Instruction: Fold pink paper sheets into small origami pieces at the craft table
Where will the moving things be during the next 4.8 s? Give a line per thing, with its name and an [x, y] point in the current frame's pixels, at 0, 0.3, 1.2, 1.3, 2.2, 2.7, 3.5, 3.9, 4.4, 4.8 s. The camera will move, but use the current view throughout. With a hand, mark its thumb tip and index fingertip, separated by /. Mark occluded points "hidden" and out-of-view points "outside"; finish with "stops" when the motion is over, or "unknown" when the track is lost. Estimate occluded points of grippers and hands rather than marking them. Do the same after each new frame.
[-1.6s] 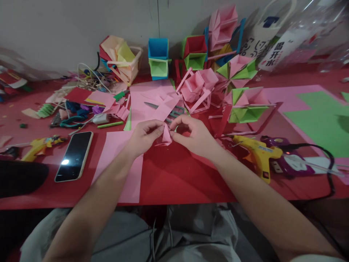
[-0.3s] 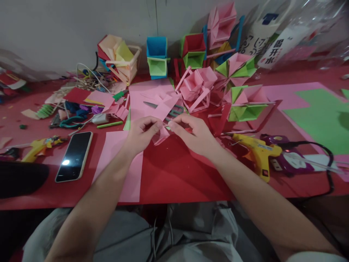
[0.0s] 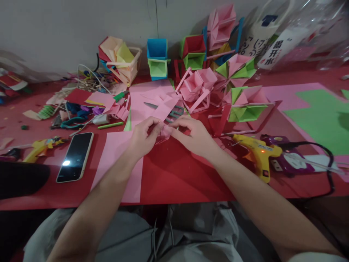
small pink origami piece: [165, 132] [166, 136] [159, 136] [157, 128] [159, 122] [159, 127] [160, 127] [163, 133] [170, 122] [170, 122]
left hand: [164, 123]/[163, 128] [166, 129]/[166, 134] [163, 128]/[158, 134] [159, 122]/[155, 125] [160, 131]/[160, 126] [156, 124]/[162, 129] [156, 116]/[163, 124] [155, 115]/[165, 134] [166, 132]/[164, 117] [168, 132]/[165, 116]
right hand: [168, 130]/[168, 131] [168, 134]/[170, 139] [172, 124]/[173, 131] [174, 119]/[173, 123] [173, 125]/[171, 126] [165, 131]/[170, 134] [170, 133]/[169, 133] [167, 140]/[169, 133] [169, 127]/[175, 131] [167, 130]/[170, 129]

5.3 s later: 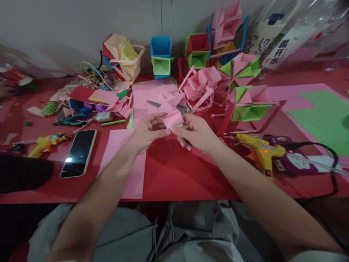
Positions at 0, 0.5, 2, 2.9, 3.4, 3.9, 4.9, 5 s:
left hand: [172, 132]/[167, 116] [171, 130]/[167, 116] [169, 124]/[165, 118] [169, 125]/[164, 118] [169, 126]/[165, 118] [169, 124]/[166, 118] [172, 126]/[165, 117] [172, 126]/[165, 117]

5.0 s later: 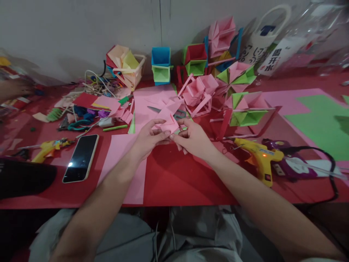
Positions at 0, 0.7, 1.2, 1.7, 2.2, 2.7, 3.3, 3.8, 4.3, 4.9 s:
left hand: [172, 132]/[165, 123] [171, 129]/[161, 117] [177, 137]/[169, 124] [172, 132]/[171, 127] [166, 126]/[163, 129] [167, 125]/[160, 132] [166, 125]/[159, 130] [165, 129]/[168, 129] [119, 119]/[112, 106] [115, 110]/[114, 107]
right hand: [171, 136]/[172, 127] [171, 127]/[175, 138] [176, 129]/[184, 139] [178, 127]/[181, 139] [171, 129]/[182, 138] [173, 128]/[182, 136] [174, 131]/[181, 137] [170, 132]/[168, 127] [173, 128]/[175, 133] [171, 131]/[174, 136]

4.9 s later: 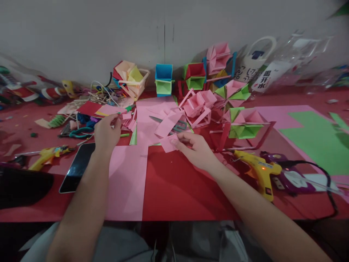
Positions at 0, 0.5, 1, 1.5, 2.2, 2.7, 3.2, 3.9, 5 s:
small pink origami piece: [170, 143] [176, 134] [180, 133] [170, 144] [165, 146] [165, 147] [165, 147] [163, 148] [163, 149]
stack of folded pink paper pieces: [118, 113] [156, 135] [159, 140] [159, 153] [158, 154] stops
left hand: [119, 119]/[118, 116] [149, 135]/[146, 131] [160, 149]/[164, 134] [165, 165]/[167, 152] [164, 165]/[163, 148] [163, 165]/[160, 148] [163, 165]/[159, 147] [162, 165]/[157, 148] [165, 166]/[160, 152]
right hand: [173, 142]/[176, 147] [177, 133]/[178, 137] [180, 133]/[181, 127] [174, 145]/[173, 142] [174, 147]/[165, 141] [174, 147]/[165, 143] [174, 147]/[164, 143] [173, 149]/[163, 145] [171, 150]/[159, 145]

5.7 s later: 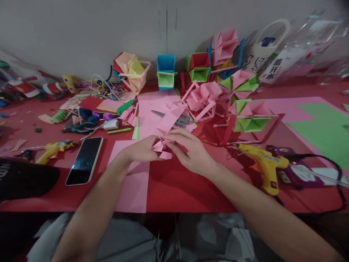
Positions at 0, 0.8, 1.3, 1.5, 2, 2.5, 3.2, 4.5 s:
small pink origami piece: [164, 144] [131, 106] [139, 100] stops
stack of folded pink paper pieces: [162, 150] [128, 109] [137, 103] stops
pink paper sheet: [129, 175] [129, 175] [129, 175] [129, 175] [144, 167] [176, 124] [173, 138] [176, 144]
left hand: [167, 158]/[167, 146] [141, 119]/[131, 107] [142, 150]/[142, 138] [140, 149]/[137, 142] [149, 132]/[147, 133] [156, 115]/[155, 112] unknown
right hand: [171, 145]/[160, 138] [174, 139]/[171, 122] [170, 145]/[164, 137] [172, 144]/[165, 136] [167, 147]/[167, 130] [195, 120]/[195, 119] [181, 137]/[170, 123] [169, 147]/[165, 126]

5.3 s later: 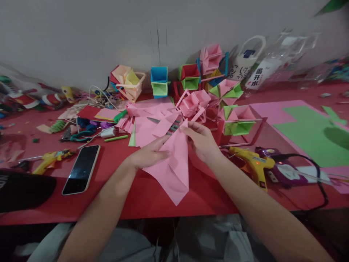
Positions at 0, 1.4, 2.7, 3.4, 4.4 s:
pink paper sheet: [172, 164] [171, 169] [175, 182] [175, 180] [176, 175]
left hand: [175, 153]/[175, 134] [173, 161]/[178, 138] [184, 153]/[180, 150] [181, 151]/[177, 150] [176, 146]/[176, 141]
right hand: [181, 127]/[182, 126] [190, 118]/[185, 124] [176, 129]/[174, 134] [178, 131]/[178, 133] [178, 132]/[176, 130]

